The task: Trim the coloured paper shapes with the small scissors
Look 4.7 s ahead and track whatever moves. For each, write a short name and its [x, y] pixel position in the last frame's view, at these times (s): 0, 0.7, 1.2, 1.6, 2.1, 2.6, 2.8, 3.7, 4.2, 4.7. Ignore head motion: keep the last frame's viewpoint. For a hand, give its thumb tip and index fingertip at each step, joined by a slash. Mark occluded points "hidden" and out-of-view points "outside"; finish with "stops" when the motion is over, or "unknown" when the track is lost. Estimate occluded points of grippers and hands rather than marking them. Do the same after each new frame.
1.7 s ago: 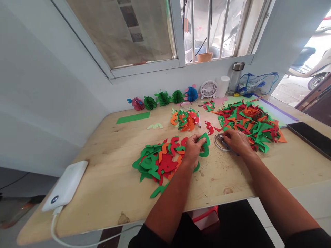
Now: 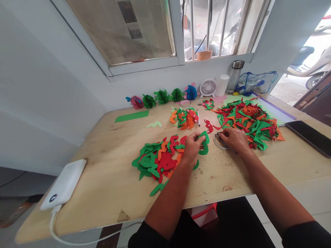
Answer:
right hand: [221, 134]/[222, 136] [223, 134]/[223, 136] [221, 135]/[222, 136] [222, 134]/[222, 136] [223, 134]/[223, 136] [224, 133]/[225, 135] [224, 132]/[225, 135] [205, 133]/[207, 137] [207, 134]/[208, 138] [208, 135]/[208, 138]

